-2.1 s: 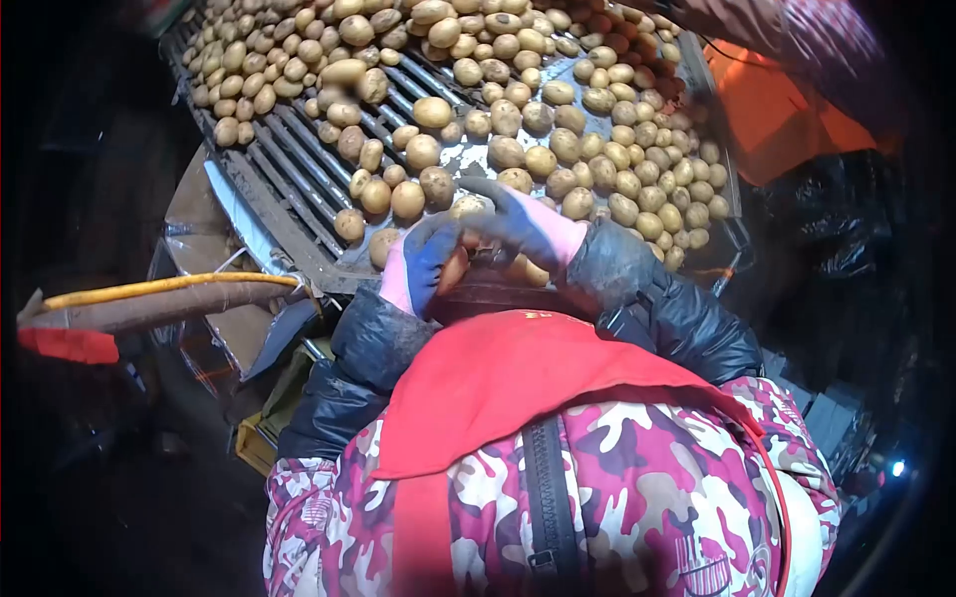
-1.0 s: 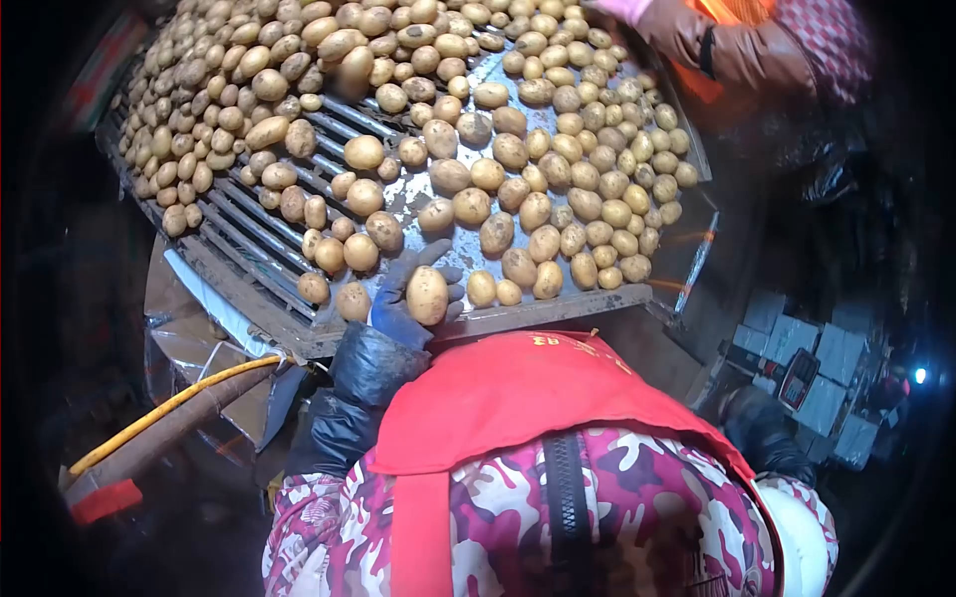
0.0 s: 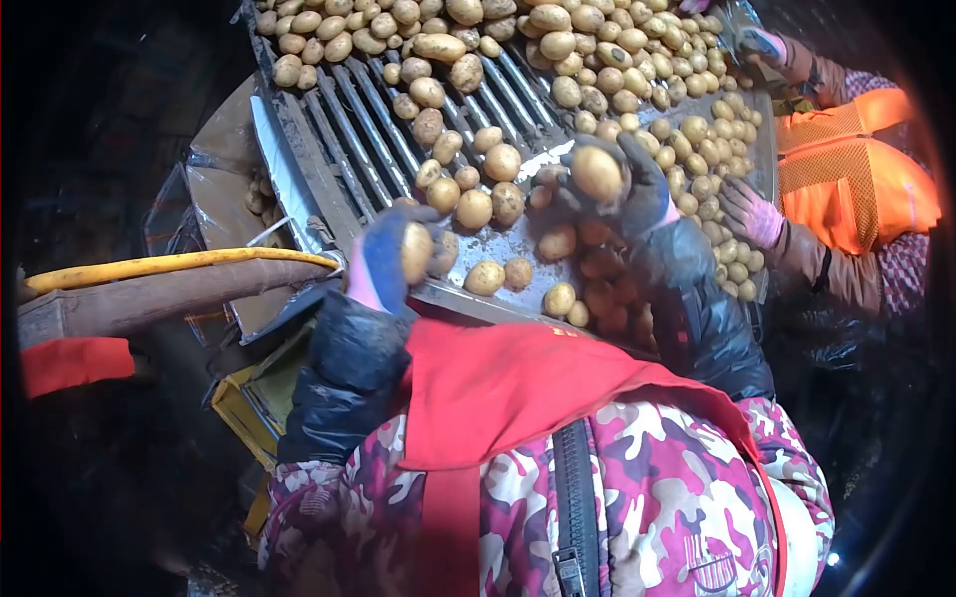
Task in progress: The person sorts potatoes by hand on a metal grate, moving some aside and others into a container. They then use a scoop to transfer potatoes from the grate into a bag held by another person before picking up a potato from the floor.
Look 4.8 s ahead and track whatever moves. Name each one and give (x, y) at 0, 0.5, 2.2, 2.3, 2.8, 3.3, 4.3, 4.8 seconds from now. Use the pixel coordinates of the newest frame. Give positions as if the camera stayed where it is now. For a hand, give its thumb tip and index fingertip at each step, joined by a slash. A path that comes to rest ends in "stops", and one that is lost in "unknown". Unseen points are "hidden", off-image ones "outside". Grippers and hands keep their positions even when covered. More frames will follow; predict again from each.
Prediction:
large yellow potato: (596, 173) (524, 258) (523, 257) (474, 266) (399, 281) (204, 338) hidden hidden
small yellow potato: hidden hidden hidden hidden hidden hidden (493, 280) (459, 317)
left hand: (403, 210)/(429, 217) (453, 254)/(442, 237) (305, 296)/(327, 288) (388, 305)/(429, 274) (362, 278)/(380, 243) (208, 334)/(203, 332) (491, 240)/(495, 205) (456, 284)/(484, 279)
right hand: (621, 137)/(581, 141) (518, 255)/(498, 226) (537, 213)/(500, 219) (513, 233)/(468, 238) (425, 318)/(431, 273) (489, 271)/(495, 279) (642, 266)/(650, 244) (553, 220)/(559, 207)

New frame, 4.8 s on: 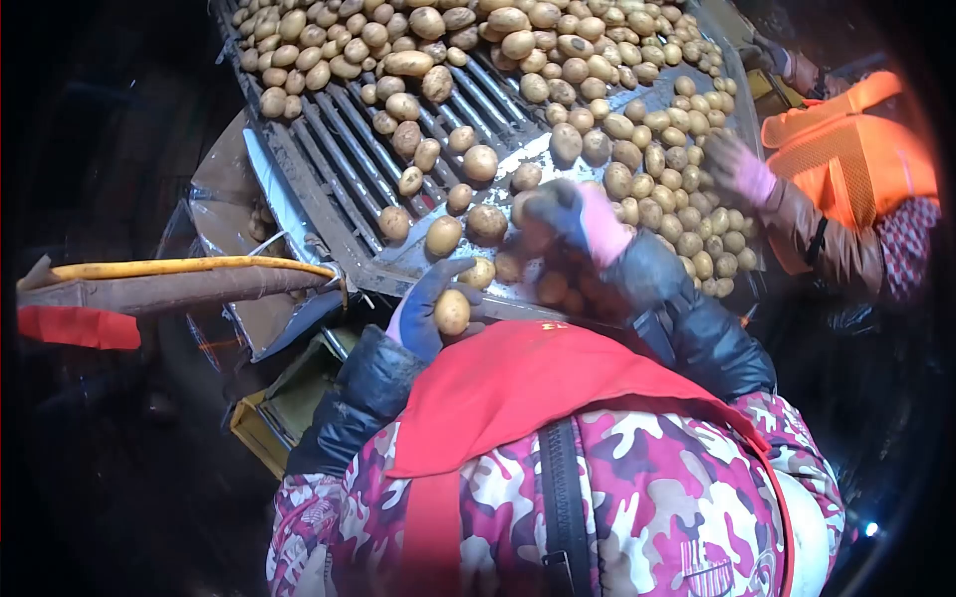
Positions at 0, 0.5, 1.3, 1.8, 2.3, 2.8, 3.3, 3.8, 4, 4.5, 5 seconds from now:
small yellow potato: (451, 312) (404, 334) hidden hidden hidden hidden hidden hidden hidden hidden hidden
round tan potato: (485, 222) (406, 291) hidden hidden hidden hidden hidden hidden hidden hidden hidden
oval tan potato: (444, 236) (458, 236) (482, 236) (453, 221) (472, 246) (472, 246) (472, 246) (472, 246) (472, 246) hidden hidden
round pale potato: (480, 163) (480, 163) (480, 163) (480, 163) (480, 163) (495, 146) (477, 233) (419, 290) (340, 340) hidden hidden
left hand: (441, 277)/(470, 271) (358, 294)/(409, 292) (473, 279)/(445, 216) (447, 232)/(450, 222) (437, 232)/(448, 230) (428, 225)/(430, 216) (470, 226)/(477, 205) (406, 270)/(423, 251) (325, 320)/(341, 306) (367, 344)/(386, 320) (396, 331)/(373, 301)
right hand: (530, 208)/(537, 197) (455, 253)/(447, 241) (484, 201)/(457, 233) (576, 181)/(572, 161) (548, 167)/(546, 141) (500, 151)/(492, 128) (549, 137)/(518, 141) (524, 207)/(519, 195) (534, 192)/(525, 186) (405, 295)/(386, 283) (570, 237)/(561, 196)

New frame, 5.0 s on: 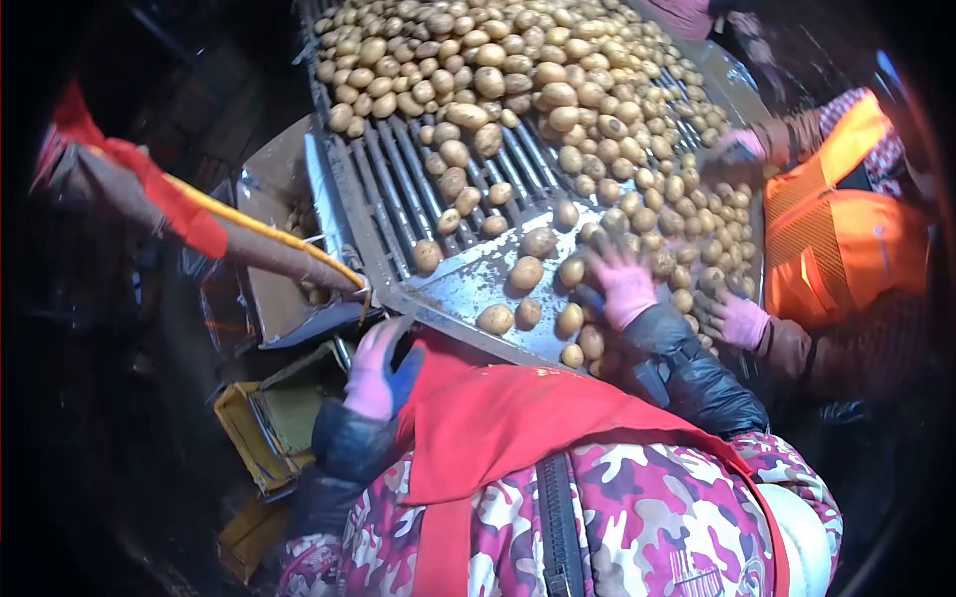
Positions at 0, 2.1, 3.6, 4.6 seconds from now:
tan potato: (427, 255) (479, 205) (461, 322) (457, 308)
left hand: (412, 350)/(397, 319) (513, 199)/(511, 190) (477, 289)/(492, 276) (472, 258)/(493, 255)
right hand: (582, 298)/(580, 260) (640, 474)/(633, 486) (602, 267)/(612, 237) (534, 214)/(537, 188)

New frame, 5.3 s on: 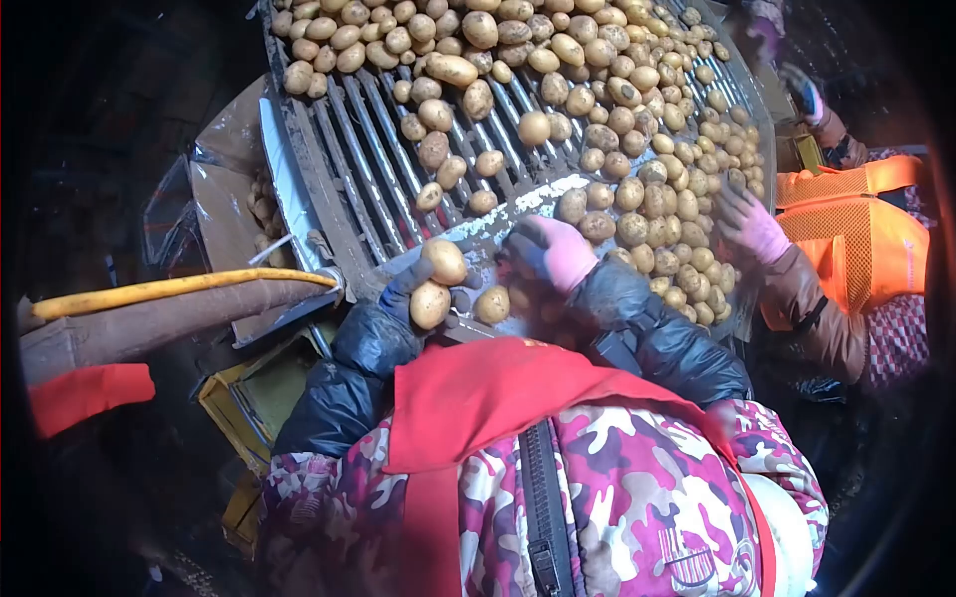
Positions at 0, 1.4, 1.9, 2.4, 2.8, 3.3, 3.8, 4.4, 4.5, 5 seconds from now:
tan potato: (430, 304) (406, 300) (381, 344) (233, 293) hidden hidden hidden hidden hidden hidden
oval pale potato: (444, 261) (416, 253) (385, 288) (213, 267) hidden hidden hidden hidden hidden hidden
oval tan potato: hidden (445, 271) (414, 315) hidden hidden hidden hidden hidden hidden hidden
round yellow potato: (533, 128) (459, 119) (554, 169) (554, 169) (554, 169) (554, 169) (447, 276) (451, 295) (455, 298) (449, 290)
left hand: (432, 257)/(463, 250) (387, 248)/(442, 216) (348, 298)/(390, 281) (233, 287)/(224, 267) (394, 313)/(398, 295) (478, 284)/(474, 258) (479, 287)/(452, 236) (472, 291)/(464, 272) (470, 292)/(464, 273) (468, 282)/(464, 255)
right hand: (513, 242)/(514, 233) (461, 117)/(443, 101) (557, 264)/(541, 272) (546, 282)/(544, 277) (602, 263)/(613, 243) (587, 193)/(587, 165) (502, 209)/(499, 165) (466, 106)/(457, 108) (403, 95)/(395, 83) (479, 193)/(475, 183)

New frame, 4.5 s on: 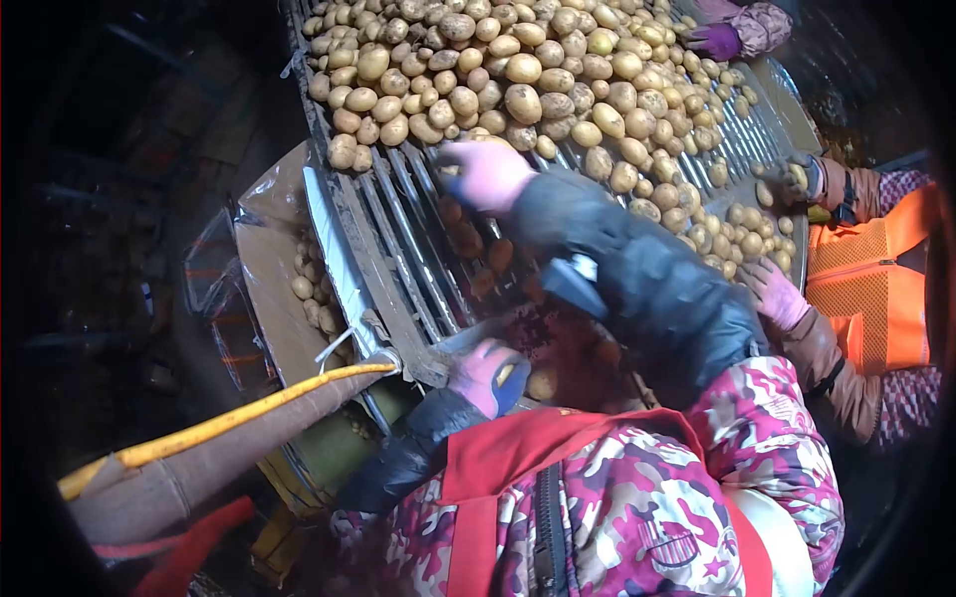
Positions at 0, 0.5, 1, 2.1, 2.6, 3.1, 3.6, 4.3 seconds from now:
round yellow potato: (505, 375) (499, 368) (503, 368) (347, 427) (314, 383) hidden hidden hidden
long yellow potato: (496, 161) (496, 161) hidden (338, 374) hidden hidden hidden hidden
round tan potato: hidden hidden hidden (552, 403) (567, 394) (461, 416) hidden hidden
left hand: (520, 373)/(514, 356) (519, 366)/(515, 341) (520, 365)/(510, 339) (304, 427)/(325, 401) (291, 390)/(297, 363) (418, 415)/(436, 384) (338, 397)/(353, 382) (570, 314)/(552, 273)
right hand: (453, 185)/(443, 169) (529, 281)/(524, 269) (472, 222)/(472, 201) (523, 358)/(515, 387) (547, 361)/(532, 371) (504, 431)/(484, 391) (612, 383)/(613, 352) (637, 418)/(648, 381)

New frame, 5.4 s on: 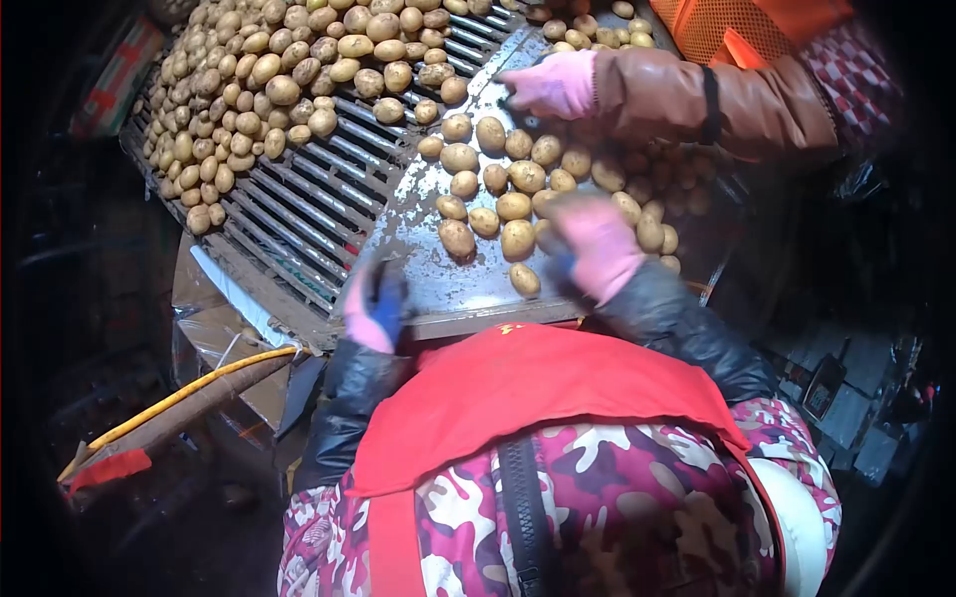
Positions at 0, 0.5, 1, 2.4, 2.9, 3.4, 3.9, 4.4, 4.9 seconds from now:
left hand: (397, 275)/(388, 254) (359, 285)/(333, 268) (362, 289)/(338, 271) (357, 282)/(340, 268) stops
right hand: (553, 241)/(549, 219) (508, 141)/(513, 101) (348, 55)/(348, 19) (587, 185)/(595, 144) (510, 301)/(512, 278) (520, 318)/(516, 301) (540, 296)/(541, 268) (621, 250)/(618, 210) (602, 264)/(597, 233)

